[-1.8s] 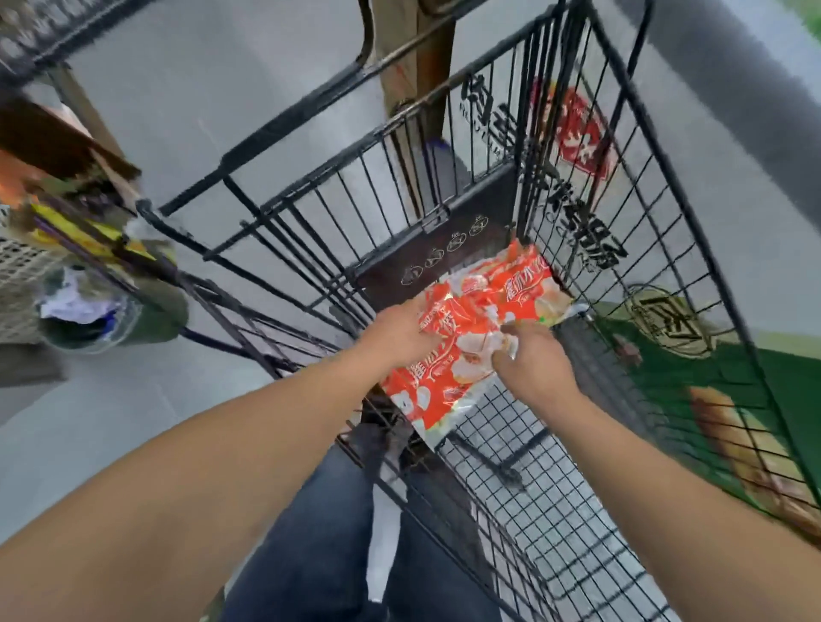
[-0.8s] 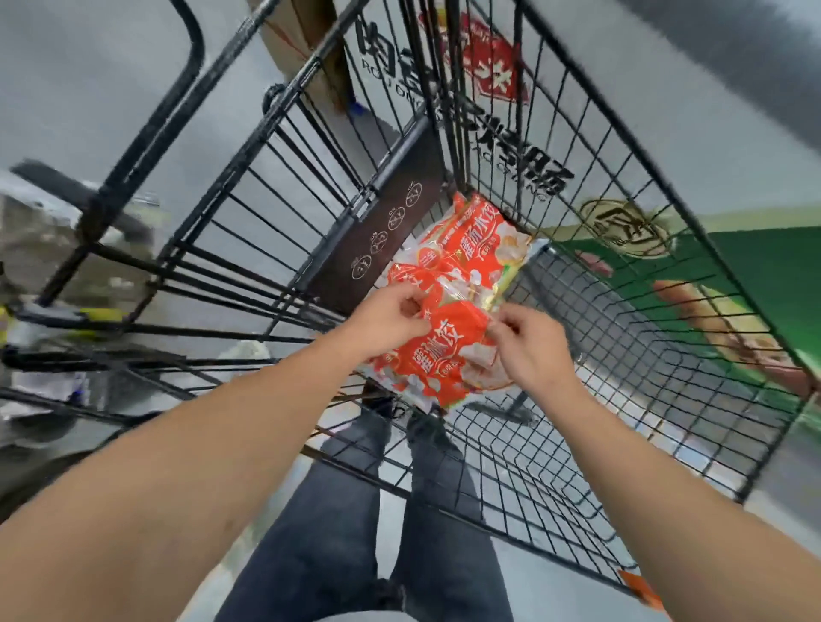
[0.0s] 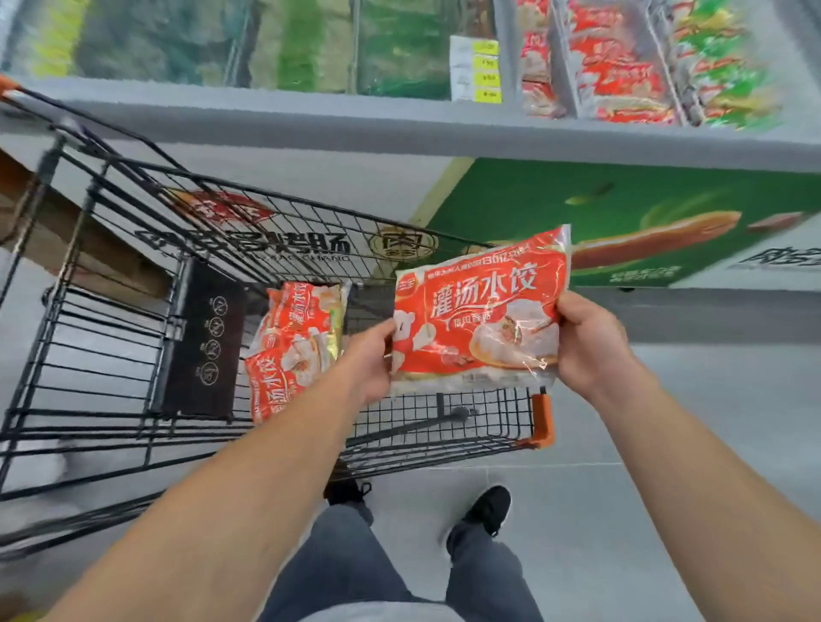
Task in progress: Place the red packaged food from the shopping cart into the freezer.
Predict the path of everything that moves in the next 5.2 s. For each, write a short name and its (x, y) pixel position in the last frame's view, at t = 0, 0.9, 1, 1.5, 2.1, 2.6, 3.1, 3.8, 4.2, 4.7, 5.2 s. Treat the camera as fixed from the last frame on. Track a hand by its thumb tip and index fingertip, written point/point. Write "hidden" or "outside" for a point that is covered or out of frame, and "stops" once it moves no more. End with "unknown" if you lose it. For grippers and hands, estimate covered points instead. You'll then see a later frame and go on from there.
red dumpling bag with clear edges: (477, 312) (755, 249) (756, 225) (747, 101) (679, 52) (567, 71) (527, 119) (535, 112) stops
left hand: (399, 321)/(416, 328) (669, 226)/(674, 234) (670, 196)/(674, 205) (674, 84)/(672, 92) (612, 61)/(623, 57) (539, 71)/(522, 75) (531, 128)/(504, 103) (556, 101)/(530, 105) (630, 73)/(595, 62) (697, 106)/(647, 74) (545, 363)/(482, 343)
right hand: (549, 300)/(525, 299) (819, 271)/(808, 273) (817, 239)/(812, 237) (808, 106)/(798, 111) (707, 47)/(717, 42) (595, 72)/(598, 69) (553, 134)/(535, 105) (582, 104)/(568, 82) (668, 69)/(656, 48) (729, 105)/(706, 69) (575, 335)/(542, 292)

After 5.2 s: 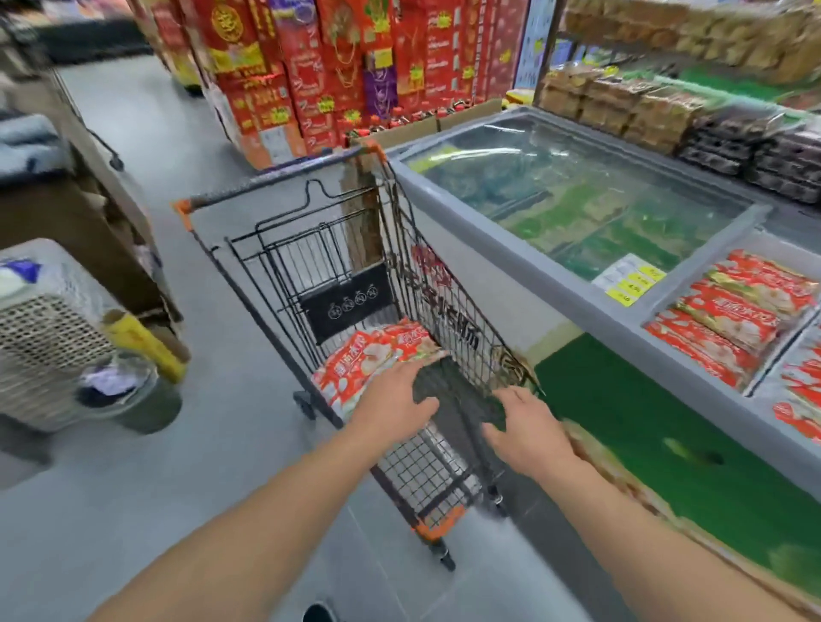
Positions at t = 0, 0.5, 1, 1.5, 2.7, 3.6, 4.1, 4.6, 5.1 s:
red dumpling bag with clear edges: (351, 368) (351, 368) (351, 368) (351, 368) (391, 395) (388, 329) (410, 334) (539, 522) (723, 548)
left hand: (436, 396)/(421, 360) (290, 372)/(291, 355) (307, 313)/(300, 298) (359, 320)/(363, 312) (364, 365)/(363, 372) (368, 287)/(362, 292) (397, 264)/(391, 274) (486, 395)/(481, 408) (627, 419)/(631, 435)
right hand: (481, 420)/(495, 388) (342, 399)/(363, 374) (353, 347)/(365, 338) (383, 343)/(393, 341) (415, 408)/(413, 407) (436, 375)/(431, 371) (475, 410)/(466, 401) outside outside

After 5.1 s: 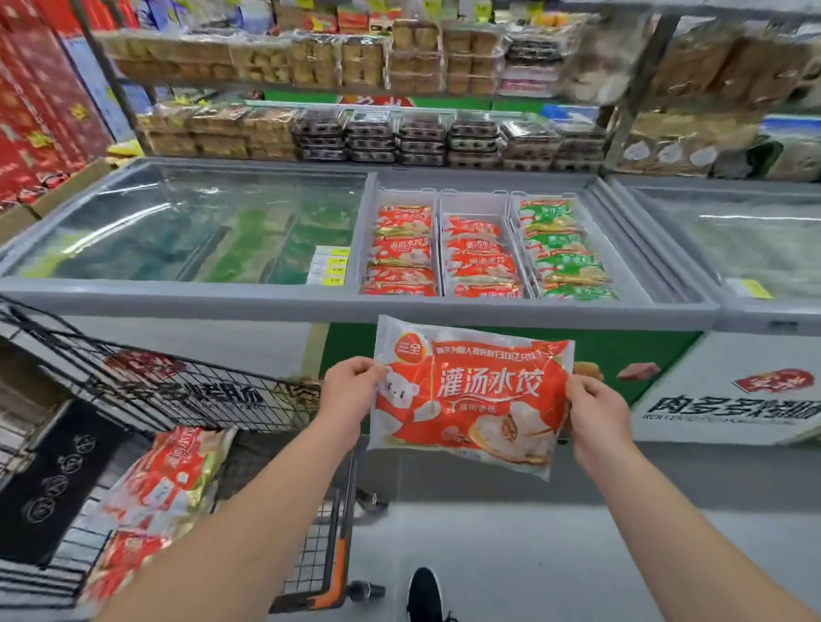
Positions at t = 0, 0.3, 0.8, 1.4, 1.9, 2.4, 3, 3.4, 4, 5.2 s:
red dumpling bag with clear edges: (472, 398) (495, 338) (508, 262) (464, 236) (413, 246) (403, 266) (401, 268) (401, 268) (401, 268) hidden
left hand: (382, 368)/(390, 377) (422, 314)/(428, 320) (450, 249)/(458, 253) (421, 230)/(429, 230) (393, 237)/(386, 238) (402, 275)/(385, 258) (409, 257)/(391, 251) (438, 250)/(419, 243) (392, 301)/(355, 292) outside
right hand: (566, 377)/(551, 385) (573, 322)/(561, 328) (560, 249)/(552, 256) (496, 231)/(492, 235) (441, 244)/(441, 248) (415, 272)/(413, 256) (430, 250)/(428, 233) (462, 245)/(462, 232) (428, 299)/(416, 274) (138, 555)/(152, 509)

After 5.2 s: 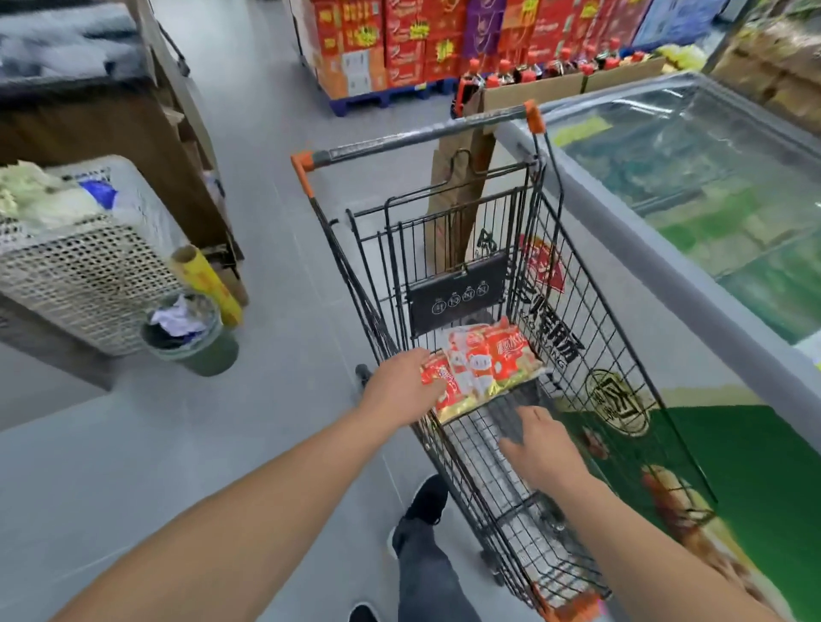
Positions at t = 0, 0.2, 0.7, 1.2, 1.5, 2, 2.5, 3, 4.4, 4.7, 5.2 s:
red dumpling bag with gold edges: (494, 355) (494, 355) (494, 355) (499, 355) (489, 361) (482, 374) (508, 374) (547, 362) outside outside outside
left hand: (443, 376)/(433, 364) (457, 353)/(452, 340) (475, 364)/(467, 353) (471, 363)/(464, 368) (457, 357)/(451, 362) (445, 354)/(442, 360) (469, 343)/(457, 348) (500, 301)/(493, 312) outside outside outside
right hand: (501, 435)/(521, 408) (498, 395)/(512, 379) (494, 396)/(507, 394) (490, 381)/(490, 385) (473, 377)/(471, 386) (517, 378)/(510, 382) (557, 400)/(560, 395) (605, 408)/(602, 405) outside outside outside

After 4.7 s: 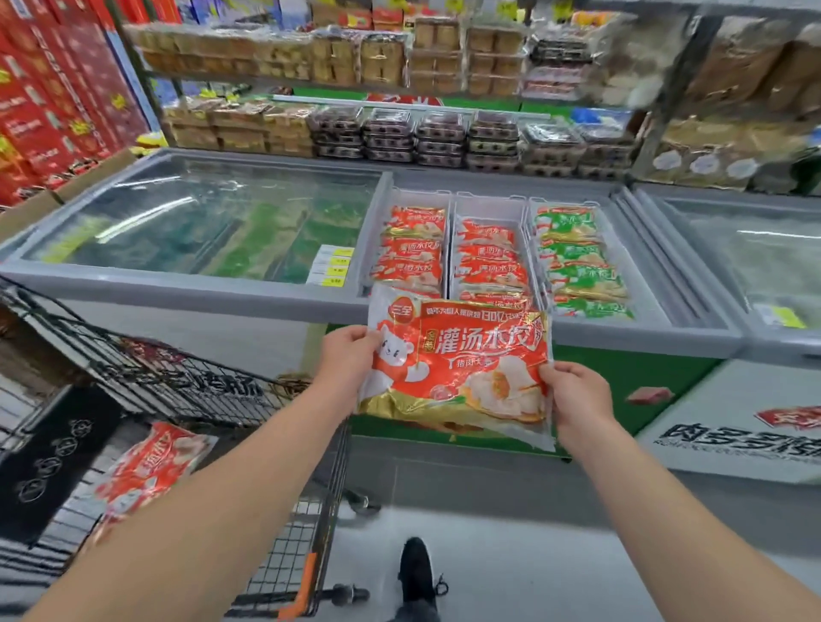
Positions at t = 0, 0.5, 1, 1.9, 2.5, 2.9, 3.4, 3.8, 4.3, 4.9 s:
red dumpling bag with gold edges: (459, 365) (469, 284) (476, 253) (420, 218) (410, 241) stops
left hand: (382, 334)/(391, 343) (415, 264)/(421, 268) (431, 241)/(433, 249) (412, 213)/(395, 211) (411, 250)/(394, 237) (421, 236)/(407, 232) (430, 237)/(417, 229) (385, 284)/(357, 271) (196, 504)/(160, 484) outside
right hand: (536, 370)/(534, 368) (525, 286)/(525, 284) (513, 252)/(511, 251) (440, 224)/(441, 224) (423, 255)/(424, 234) (440, 234)/(440, 223) (457, 246)/(456, 233) (431, 291)/(421, 273) (285, 466)/(277, 428) (120, 570)/(118, 527)

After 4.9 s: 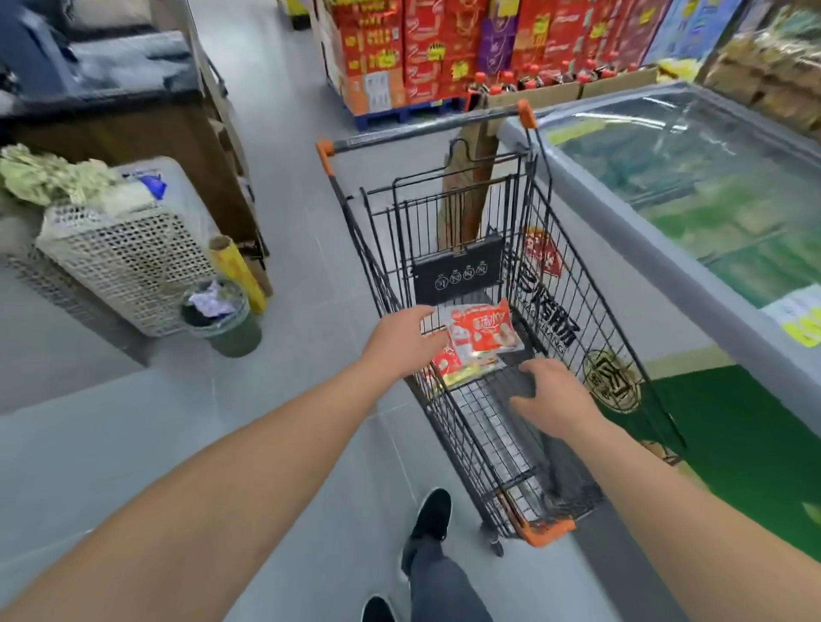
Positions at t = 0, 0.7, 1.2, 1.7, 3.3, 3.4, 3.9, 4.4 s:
red dumpling bag with clear edges: (482, 330) (482, 330) (482, 330) (476, 336) (554, 357) (580, 369) outside outside
left hand: (447, 334)/(435, 306) (462, 287)/(447, 291) (452, 326)/(446, 337) (445, 330)/(447, 336) (516, 262)/(513, 272) (537, 263)/(539, 274) (808, 428)/(804, 452) outside
right hand: (512, 401)/(520, 371) (502, 311)/(508, 307) (494, 327)/(503, 327) (502, 312)/(505, 318) (656, 420)/(637, 416) (699, 454)/(683, 448) outside outside

